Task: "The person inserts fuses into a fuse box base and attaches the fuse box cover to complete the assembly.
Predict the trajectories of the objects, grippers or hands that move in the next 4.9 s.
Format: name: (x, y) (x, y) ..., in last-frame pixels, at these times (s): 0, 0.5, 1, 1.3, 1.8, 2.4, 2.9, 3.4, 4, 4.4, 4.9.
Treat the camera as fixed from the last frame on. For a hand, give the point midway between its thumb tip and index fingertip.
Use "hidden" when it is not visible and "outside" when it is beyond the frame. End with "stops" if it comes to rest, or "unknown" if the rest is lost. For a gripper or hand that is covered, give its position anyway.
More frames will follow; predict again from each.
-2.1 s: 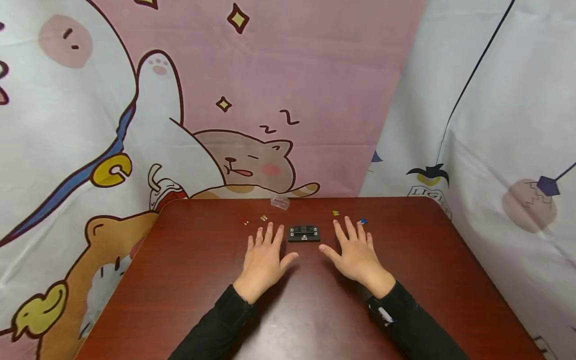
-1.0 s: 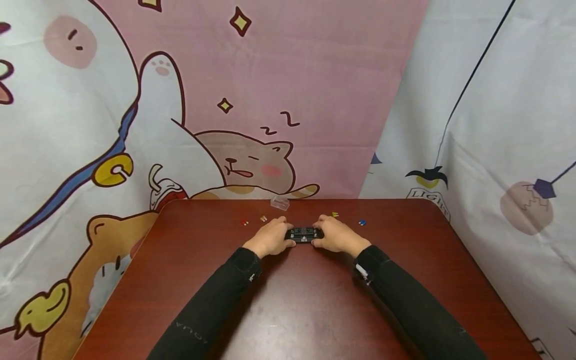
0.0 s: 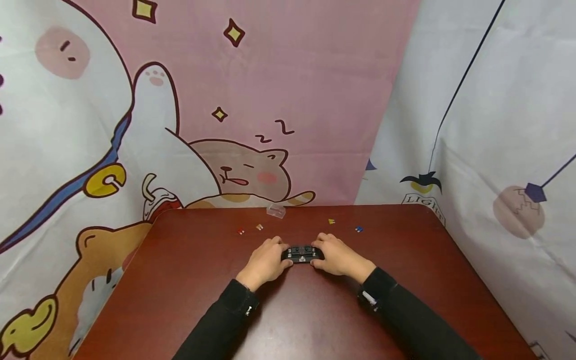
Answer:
blue blade fuse: (358, 229) (358, 229) (358, 229) (358, 229) (357, 230) hidden hidden hidden (336, 225) (323, 228) (313, 234)
right hand: (310, 258) (311, 258) (338, 234) (360, 223) (361, 229) (362, 228) (361, 229) (354, 229) (336, 225) (323, 231) (313, 236)

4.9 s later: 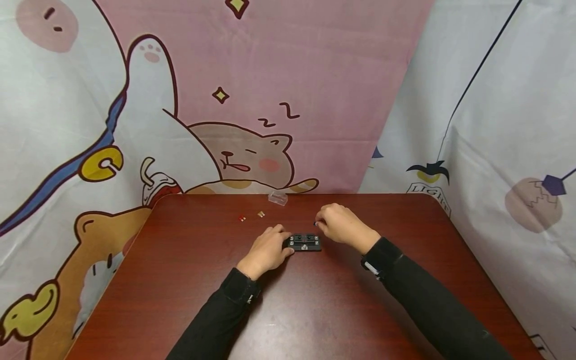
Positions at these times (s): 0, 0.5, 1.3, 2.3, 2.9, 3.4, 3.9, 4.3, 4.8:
blue blade fuse: (317, 224) (311, 233) hidden hidden hidden (310, 236) stops
right hand: (316, 226) (310, 234) (309, 236) (309, 237) (309, 237) (322, 225) (341, 209) (336, 211) (333, 213)

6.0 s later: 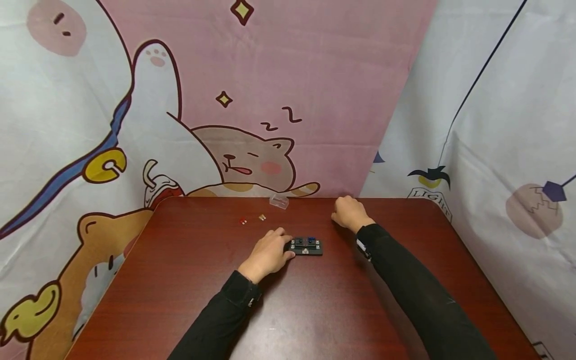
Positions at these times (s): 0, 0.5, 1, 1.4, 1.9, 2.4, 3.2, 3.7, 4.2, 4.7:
yellow blade fuse: hidden hidden hidden (324, 220) (318, 229) (313, 237) hidden hidden hidden hidden
right hand: (336, 218) (336, 218) (335, 220) (325, 224) (319, 233) (313, 241) (312, 245) stops

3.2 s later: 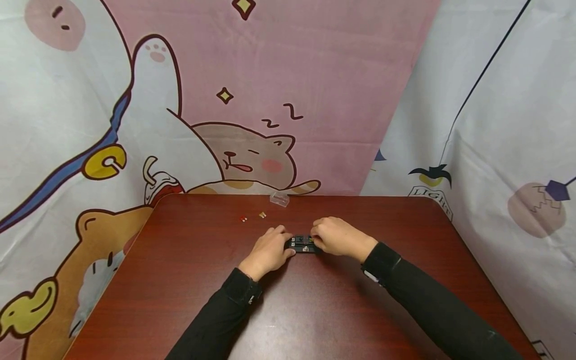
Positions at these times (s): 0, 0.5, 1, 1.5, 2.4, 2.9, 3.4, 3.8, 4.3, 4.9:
left hand: (293, 247) (293, 246) (293, 246) (293, 247) (293, 246) (293, 246) (294, 246) (292, 247) (248, 220) (238, 218)

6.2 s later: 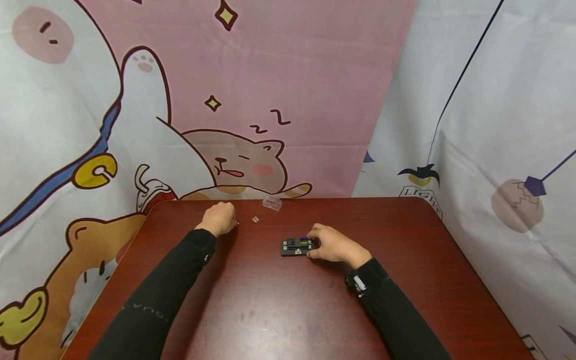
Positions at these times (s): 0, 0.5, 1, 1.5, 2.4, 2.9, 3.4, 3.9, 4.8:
red blade fuse: (238, 224) (244, 221) (249, 218) (264, 220) (288, 238) (292, 240) hidden hidden hidden
left hand: (230, 225) (233, 221) (243, 220) (263, 221) (288, 239) (291, 243) stops

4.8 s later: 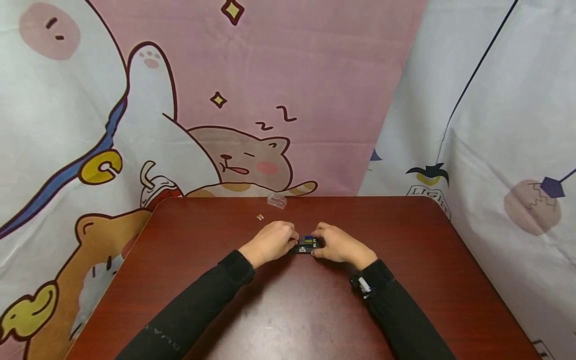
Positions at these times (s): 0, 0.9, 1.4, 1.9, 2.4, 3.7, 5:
orange blade fuse: (260, 217) (260, 217) (260, 217) (261, 218) (261, 217) (276, 220) (295, 234)
left hand: (296, 245) (278, 234) (251, 213) (257, 217) (256, 218) (273, 220) (294, 236)

